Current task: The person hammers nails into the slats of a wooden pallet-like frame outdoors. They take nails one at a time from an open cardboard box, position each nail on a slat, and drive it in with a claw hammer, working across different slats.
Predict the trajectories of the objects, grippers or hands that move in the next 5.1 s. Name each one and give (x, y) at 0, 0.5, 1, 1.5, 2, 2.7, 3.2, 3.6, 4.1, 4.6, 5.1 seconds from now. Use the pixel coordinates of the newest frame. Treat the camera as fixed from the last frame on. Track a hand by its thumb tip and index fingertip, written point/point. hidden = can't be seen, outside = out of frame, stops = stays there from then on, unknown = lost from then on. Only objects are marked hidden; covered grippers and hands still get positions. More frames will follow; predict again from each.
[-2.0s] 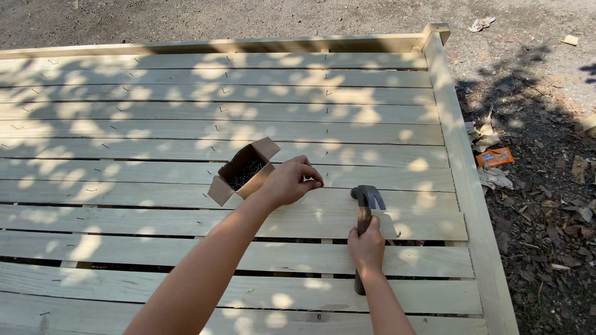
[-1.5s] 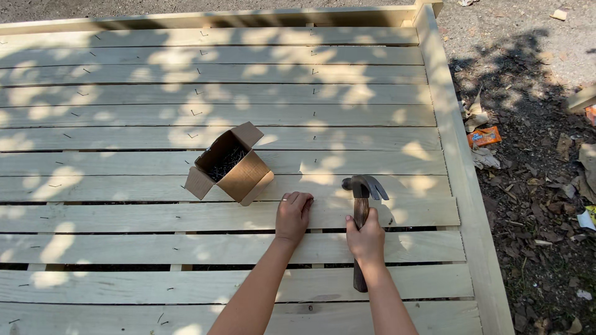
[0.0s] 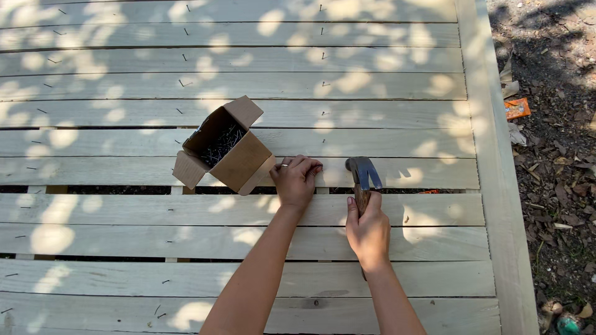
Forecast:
claw hammer with wooden handle: (362, 193) (363, 191) (349, 187) (346, 180) (348, 167) (356, 190) (376, 195) (374, 195) (366, 216) stops
small metal nail: hidden hidden hidden hidden hidden hidden hidden (299, 176) (319, 199) (323, 202) (326, 204)
left hand: (318, 167)/(318, 167) (323, 171)/(321, 170) (323, 169)/(322, 169) (302, 169)/(302, 152) (258, 138)/(265, 128) (223, 127)/(230, 121) (215, 120)/(224, 111) (292, 178)/(295, 178) (313, 203)/(317, 201) (318, 206)/(321, 203) (324, 208)/(333, 197)
right hand: (351, 200)/(364, 198) (351, 196)/(364, 196) (341, 199)/(350, 196) (339, 198)/(351, 189) (335, 177)/(347, 179) (345, 200)/(347, 208) (364, 202)/(363, 212) (363, 205)/(366, 215) (357, 225)/(360, 233) stops

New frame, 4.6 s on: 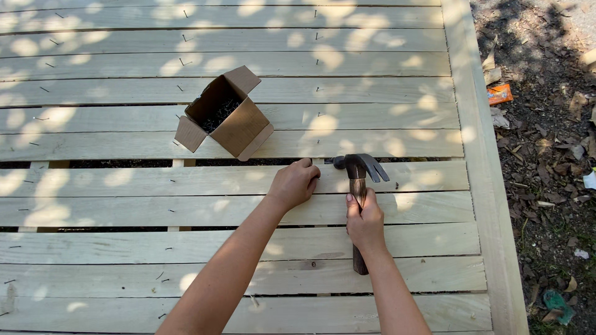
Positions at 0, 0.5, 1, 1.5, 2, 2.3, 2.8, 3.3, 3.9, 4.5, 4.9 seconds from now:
claw hammer with wooden handle: (358, 186) (358, 188) (354, 189) (346, 195) (351, 191) (353, 192) (356, 188) (365, 193) (336, 157) (337, 164) (350, 161)
left hand: (314, 180)/(316, 177) (319, 181)/(327, 171) (319, 182)/(320, 154) (319, 183)/(320, 154) (320, 183)/(317, 153) (317, 184)/(291, 145) (313, 182)/(295, 147) (303, 174)/(296, 146) (229, 104)/(235, 92) (216, 111)/(224, 111) (212, 112)/(222, 110)
right hand: (349, 194)/(353, 199) (348, 196)/(354, 203) (348, 200)/(353, 203) (338, 208)/(348, 204) (344, 202)/(352, 200) (346, 201)/(354, 199) (350, 202)/(357, 195) (350, 202)/(366, 179) (326, 167)/(328, 176) (328, 171)/(330, 184) (341, 169)/(340, 181)

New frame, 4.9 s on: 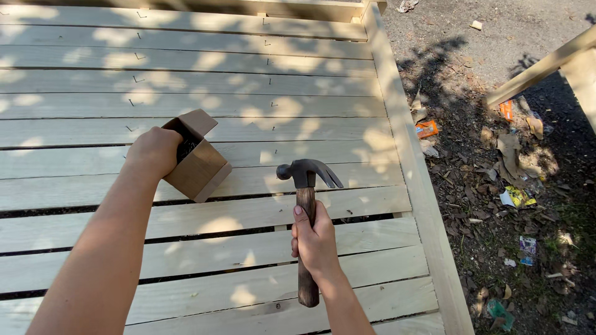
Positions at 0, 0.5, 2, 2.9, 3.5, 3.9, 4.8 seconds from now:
claw hammer with wooden handle: (305, 197) (309, 199) (328, 236) (303, 271) (313, 255) (320, 250) (280, 191)
small metal nail: hidden (202, 161) (278, 241) (276, 242) (277, 236) stops
left hand: (167, 153)/(178, 150) (205, 164)/(211, 156) (279, 239)/(276, 239) (280, 240)/(277, 238) (253, 226)/(251, 197) (268, 235)/(252, 208) (175, 154)/(181, 145)
right hand: (298, 206)/(298, 216) (302, 207)/(303, 219) (320, 244)/(323, 252) (296, 279)/(308, 266) (305, 267)/(314, 256) (314, 262)/(321, 249) (270, 202)/(274, 207)

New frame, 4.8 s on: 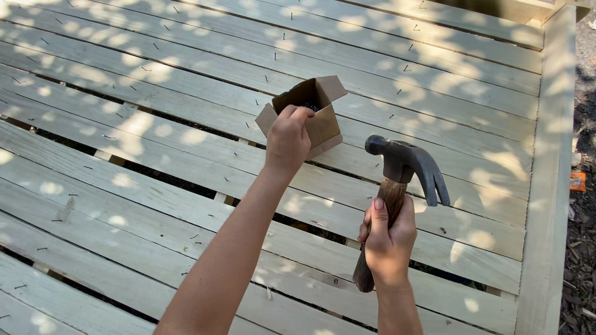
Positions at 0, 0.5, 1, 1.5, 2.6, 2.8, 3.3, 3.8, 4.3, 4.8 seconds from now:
claw hammer with wooden handle: (392, 192) (398, 184) (392, 226) (422, 271) (414, 258) (407, 259) (408, 266) (408, 265) (416, 258) (414, 269)
small metal nail: hidden hidden hidden (330, 127) (342, 223) (345, 234) (354, 257) stops
left hand: (302, 121)/(310, 115) (296, 109)/(299, 112) (303, 109)/(308, 111) (332, 130)/(337, 125) (339, 218)/(338, 216) (344, 234)/(344, 226) (351, 253)/(350, 252) (352, 254)/(353, 255) (352, 251)/(353, 253) (357, 255)/(360, 242)
right hand: (378, 199)/(378, 205) (388, 188)/(383, 197) (381, 235)/(378, 239) (410, 278)/(404, 279) (403, 264)/(400, 269) (398, 265)/(394, 273) (400, 270)/(394, 272) (400, 267)/(396, 273) (408, 262)/(401, 265) (401, 278)/(400, 282)

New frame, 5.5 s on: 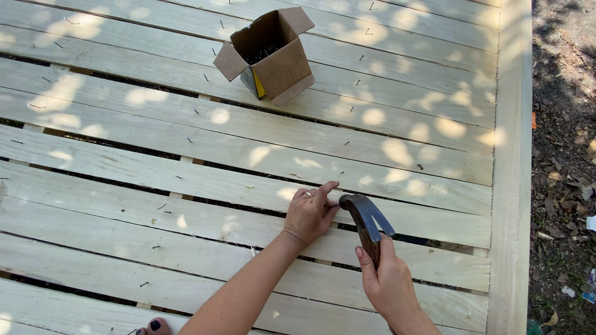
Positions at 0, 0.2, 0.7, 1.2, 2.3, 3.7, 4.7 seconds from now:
claw hammer with wooden handle: (369, 236) (385, 246) (371, 247) (376, 220) (340, 151) (384, 248) (380, 287)
left hand: (335, 207)/(337, 181) (327, 203)/(327, 182) (314, 190)/(313, 179) (313, 187)/(308, 174) (263, 52)/(269, 56) (327, 238)/(325, 233) (326, 245)/(328, 229)
right hand: (360, 249)/(371, 241) (372, 253)/(384, 233) (362, 254)/(374, 237) (364, 229)/(375, 214) (328, 160)/(328, 169) (378, 260)/(379, 264) (371, 298)/(375, 287)

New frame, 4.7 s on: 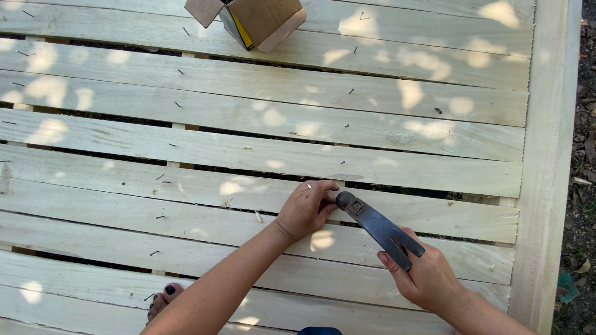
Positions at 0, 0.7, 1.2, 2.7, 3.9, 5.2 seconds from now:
claw hammer with wooden handle: (393, 244) (413, 250) (412, 253) (328, 76) (390, 93) (390, 202)
small metal nail: hidden hidden hidden hidden (295, 46) (331, 206)
left hand: (334, 205)/(334, 188) (324, 166)/(324, 137) (322, 161)/(330, 135) outside (289, 51)/(292, 21) (329, 206)/(326, 203)
right hand: (382, 256)/(387, 244) (398, 259)/(400, 248) (392, 259)/(392, 244) (316, 81)/(319, 99) (378, 112)/(384, 120) (380, 218)/(383, 212)

